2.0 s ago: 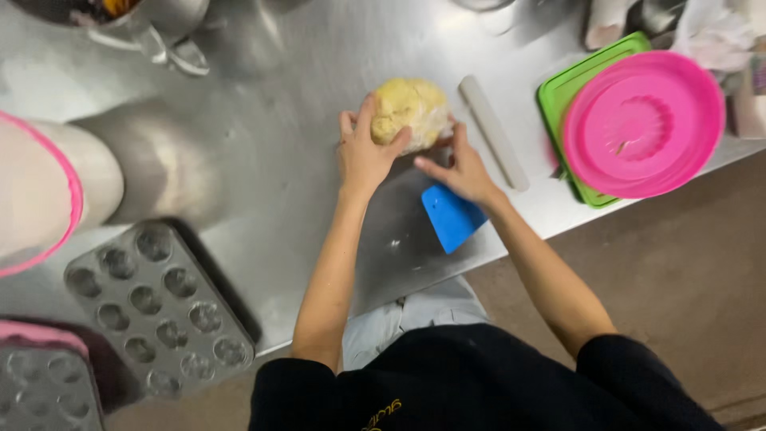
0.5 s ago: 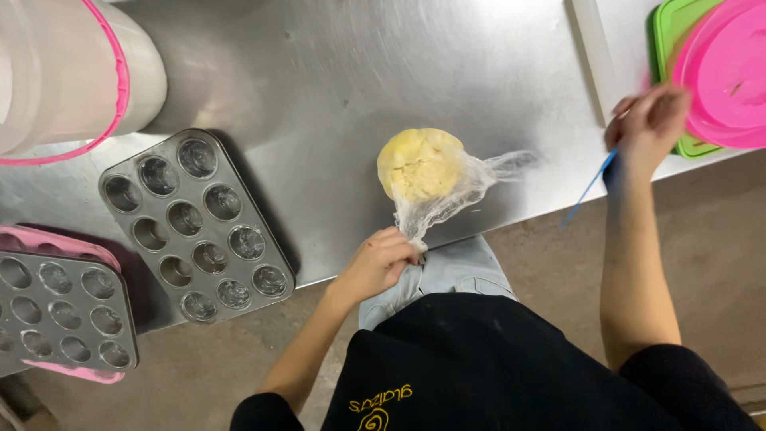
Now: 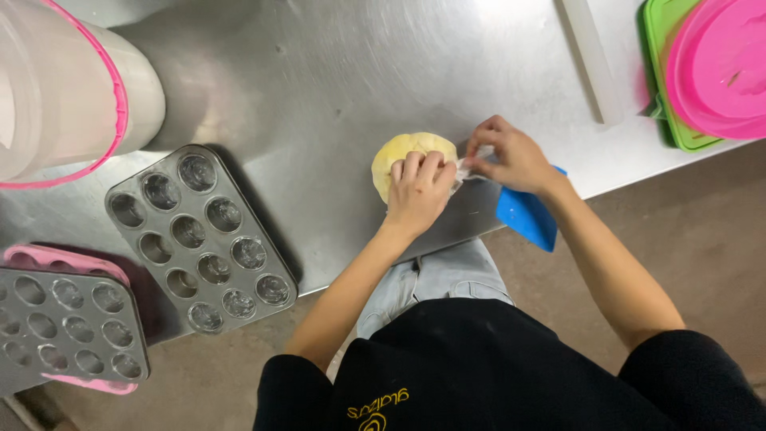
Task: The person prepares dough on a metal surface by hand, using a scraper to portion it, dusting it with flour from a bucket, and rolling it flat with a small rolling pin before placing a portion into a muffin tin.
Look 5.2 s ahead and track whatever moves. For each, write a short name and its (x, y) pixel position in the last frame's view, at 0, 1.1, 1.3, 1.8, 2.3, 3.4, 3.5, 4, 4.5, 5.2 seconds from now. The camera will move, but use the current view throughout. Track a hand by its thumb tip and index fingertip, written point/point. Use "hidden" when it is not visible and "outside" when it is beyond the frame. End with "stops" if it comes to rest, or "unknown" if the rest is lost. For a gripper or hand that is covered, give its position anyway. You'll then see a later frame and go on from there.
large yellow dough ball: (413, 168) (415, 164) (415, 164) (413, 158) (407, 147) (409, 156) (409, 161) (412, 156) (413, 150) (416, 150)
clear plastic wrap: (460, 172) (466, 128) (432, 117) (422, 115) (422, 115) (422, 115) (434, 120) stops
blue plastic dough scraper: (530, 215) (562, 167) (499, 140) (450, 134) (430, 120) (552, 113) (553, 111) (461, 170) (449, 150) (464, 162)
left hand: (448, 175)/(447, 172) (406, 95)/(396, 100) (405, 95)/(401, 88) (421, 146)/(389, 131) (424, 140)/(388, 127) (452, 175)/(437, 183) (470, 206)/(457, 203) (433, 199)/(421, 127) (435, 189)/(418, 124) (436, 190)/(417, 125)
right hand: (465, 164)/(470, 154) (567, 155)/(555, 155) (500, 139)/(514, 125) (454, 147)/(457, 128) (432, 131)/(435, 121) (565, 96)/(566, 82) (561, 94)/(563, 81) (460, 198)/(471, 167) (449, 185)/(455, 160) (463, 184)/(476, 167)

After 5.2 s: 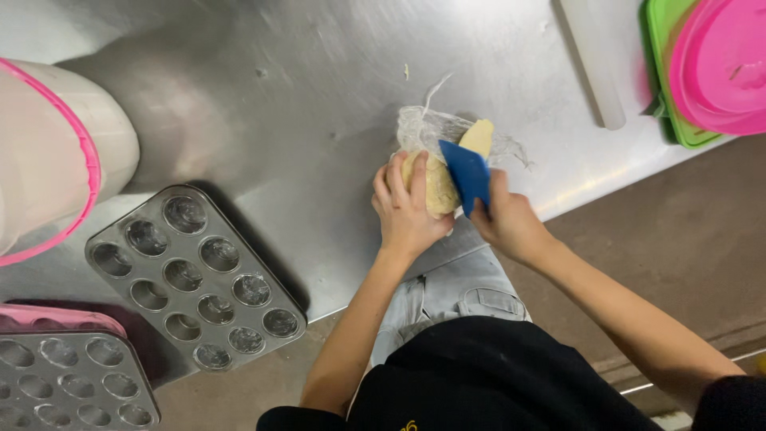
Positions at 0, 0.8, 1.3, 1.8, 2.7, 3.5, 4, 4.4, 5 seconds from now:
large yellow dough ball: (429, 184) (422, 185) (425, 173) outside hidden outside stops
clear plastic wrap: (433, 128) (433, 128) (441, 132) (490, 22) hidden (486, 41) stops
blue plastic dough scraper: (467, 175) (548, 135) (545, 148) stops
small piece of dough: (476, 139) (476, 139) (477, 154) (590, 123) (299, 258) (345, 199) (364, 206) stops
flour bucket with pink handle: (50, 156) (50, 156) (50, 156) (50, 156) (50, 156) (50, 156) outside (80, 103) (157, 29)
left hand: (448, 217)/(425, 154) (439, 219)/(417, 153) (440, 207)/(426, 148) outside (283, 259)/(286, 260) (351, 230)/(326, 201) outside (75, 219)/(12, 242) outside/(11, 204)
right hand: (475, 208)/(487, 189) (556, 156)/(587, 116) (469, 178)/(471, 136) (587, 128)/(592, 96) outside (185, 201)/(204, 190) (356, 202)/(337, 195) (364, 192)/(353, 149) (193, 111)/(178, 104)

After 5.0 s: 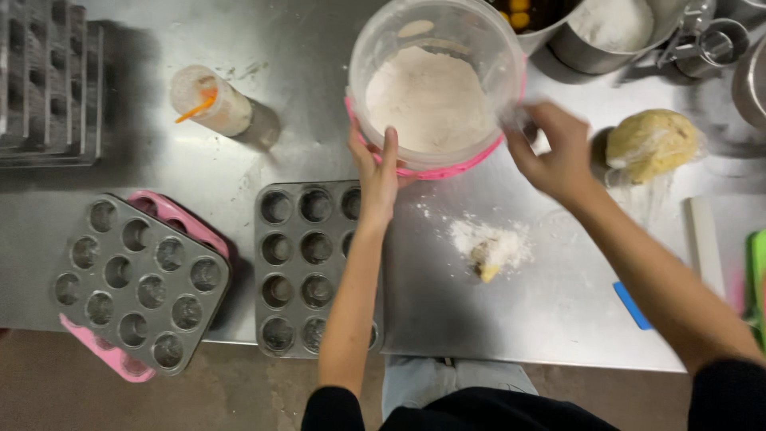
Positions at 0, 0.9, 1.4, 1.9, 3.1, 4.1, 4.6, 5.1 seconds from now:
small piece of dough: (486, 265) (486, 265) (486, 265) (490, 243) (528, 246) (486, 233) (526, 284) (513, 251)
flour bucket with pink handle: (436, 86) (451, 76) stops
left hand: (390, 125)/(353, 118) (388, 263)/(388, 251) (488, 250)/(482, 222) (442, 267)/(434, 254) (524, 244)/(519, 241) (493, 240)/(482, 220) (532, 273)/(524, 280) (475, 266)/(471, 271)
right hand: (505, 127)/(511, 118) (484, 135)/(480, 112) (524, 270)/(512, 257) (482, 247)/(485, 228) (538, 217)/(540, 218) (485, 211)/(485, 209) (519, 229)/(514, 227) (490, 238)/(515, 222)

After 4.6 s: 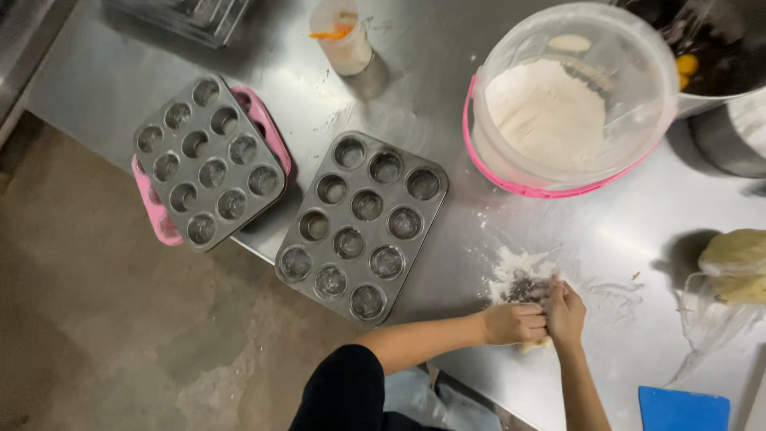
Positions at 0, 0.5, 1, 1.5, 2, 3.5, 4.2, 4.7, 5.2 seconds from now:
small piece of dough: (537, 336) (541, 300) (555, 290) (561, 315) (556, 296) (559, 309) (588, 335) (524, 287) (462, 266)
left hand: (550, 328)/(538, 331) (497, 293)/(491, 297) (516, 309)/(517, 309) (561, 324)/(555, 320) (494, 305)/(502, 310) (572, 288)/(565, 278) (612, 318)/(595, 281) (533, 250)/(548, 250) (480, 252)/(464, 262)
right hand: (558, 281)/(552, 278) (524, 277)/(556, 273) (556, 297)/(585, 271) (580, 282)/(581, 296) (547, 281)/(567, 264) (596, 288)/(611, 269) (591, 303)/(580, 298) (542, 265)/(568, 231) (504, 143)/(489, 146)

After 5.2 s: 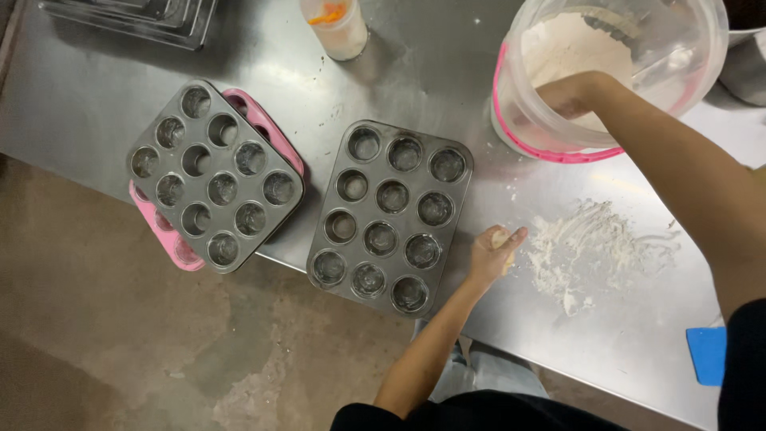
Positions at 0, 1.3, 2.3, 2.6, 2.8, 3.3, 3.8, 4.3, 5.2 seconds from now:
small piece of dough: (504, 247) (636, 254) (667, 281) (640, 280) (623, 284) (660, 293) (660, 287) (647, 278) (609, 231)
left hand: (523, 231)/(506, 243) (594, 238)/(587, 232) (637, 246)/(629, 234) (660, 250)/(655, 243) (641, 238)/(626, 273) (705, 277)/(664, 237) (677, 245)/(672, 261) (689, 277)/(672, 254) (525, 256)/(509, 273)
right hand: (540, 116)/(520, 120) (653, 213)/(638, 241) (651, 245)/(664, 270) (615, 263)/(638, 241) (684, 266)/(669, 248) (643, 263)/(655, 269) (672, 257)/(674, 220) (660, 257)/(624, 252) (578, 218)/(614, 184)

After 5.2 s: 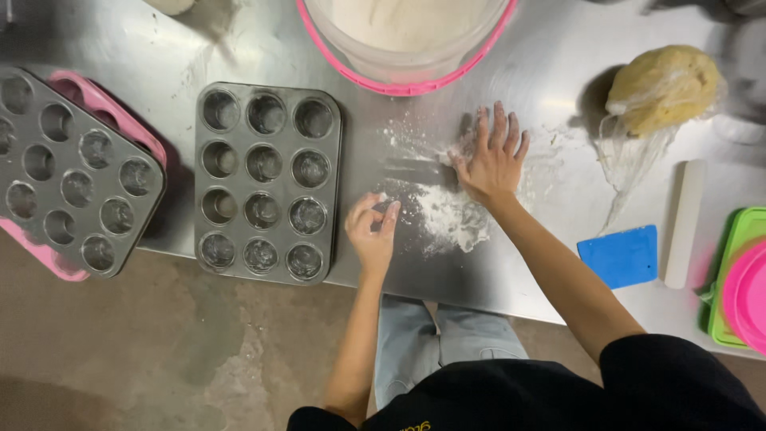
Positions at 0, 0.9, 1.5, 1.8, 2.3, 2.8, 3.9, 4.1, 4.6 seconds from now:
small piece of dough: (481, 162) (504, 216) (515, 204) (515, 204) (515, 204) (517, 224) (470, 197) stops
small white rolling pin: (683, 224) (683, 224) (497, 220) (487, 215) (485, 203) (505, 218) (470, 193) (468, 195) (475, 183)
left hand: (400, 204)/(386, 224) (506, 230)/(507, 184) (501, 179)/(501, 143) (477, 197)/(466, 165) (473, 170)/(467, 140) (512, 244)/(506, 197) (456, 155)/(433, 122) (456, 169)/(441, 138) (467, 134)/(454, 102)
right hand: (453, 153)/(482, 109) (552, 235)/(555, 210) (524, 236)/(526, 218) (513, 202)/(533, 168) (503, 181)/(537, 142) (506, 235)/(542, 199) (488, 156)/(517, 121) (484, 171)/(505, 135) (485, 137)/(517, 101)

